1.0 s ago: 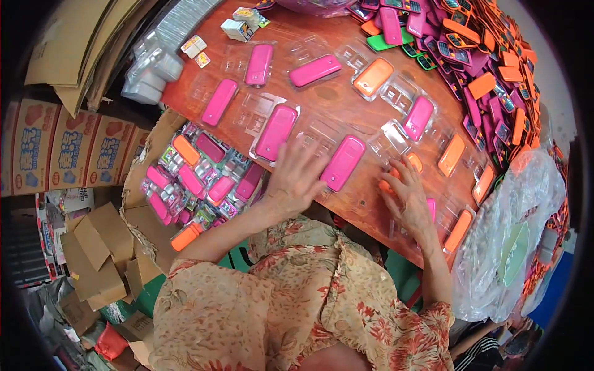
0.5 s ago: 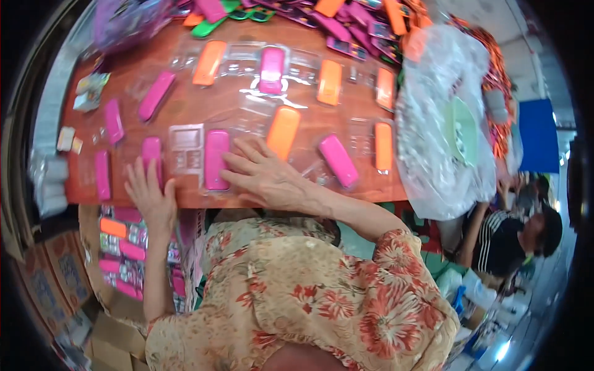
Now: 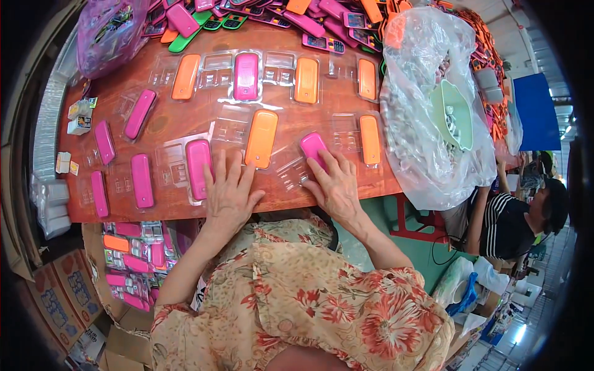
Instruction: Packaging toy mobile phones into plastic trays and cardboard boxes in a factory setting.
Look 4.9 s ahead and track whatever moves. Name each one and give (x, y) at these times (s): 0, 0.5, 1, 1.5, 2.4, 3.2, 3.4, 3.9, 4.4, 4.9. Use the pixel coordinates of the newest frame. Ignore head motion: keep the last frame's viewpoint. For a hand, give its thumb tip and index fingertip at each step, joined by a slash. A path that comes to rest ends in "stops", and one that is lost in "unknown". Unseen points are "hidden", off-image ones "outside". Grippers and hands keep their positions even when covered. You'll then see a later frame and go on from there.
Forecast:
pink toy phone in clear plastic tray: (317, 154) (302, 147) (307, 147) (321, 147) (307, 168) (303, 164) (305, 161) (306, 173) (323, 178) (335, 182)
orange toy phone in clear plastic tray: (261, 139) (261, 139) (262, 151) stops
left hand: (261, 194)/(251, 166) (263, 196)/(251, 174) (257, 190)/(253, 180) (252, 191)/(254, 183) (253, 188)/(252, 183) (317, 198)/(316, 169) (315, 195)/(316, 167) (299, 202)/(295, 177) (300, 203)/(296, 173) (294, 200)/(291, 168)
right hand: (311, 186)/(315, 162) (303, 179)/(304, 160) (307, 190)/(307, 170) (321, 194)/(317, 175) (323, 212)/(322, 199) (357, 164)/(356, 146) (363, 166)/(359, 148) (308, 171)/(307, 148) (348, 168)/(351, 167) (359, 188)/(360, 185)

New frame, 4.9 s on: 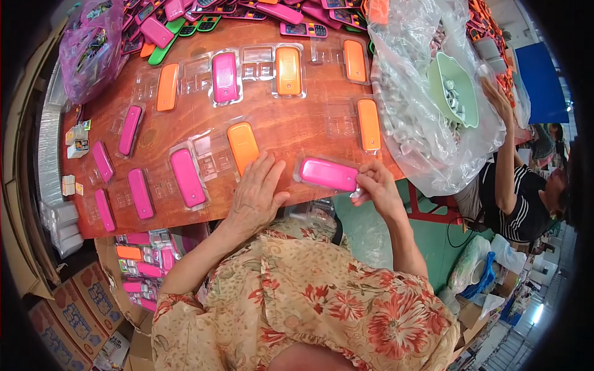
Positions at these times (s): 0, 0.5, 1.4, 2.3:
pink toy phone in clear plastic tray: (329, 174) (333, 170) (312, 153) (312, 153)
left hand: (290, 196)/(282, 164) (290, 198)/(278, 166) (310, 181)/(305, 146) (169, 144)/(152, 124)
right hand: (358, 178)/(360, 174) (350, 197)/(353, 198) (356, 147)/(357, 130) (199, 105)/(186, 91)

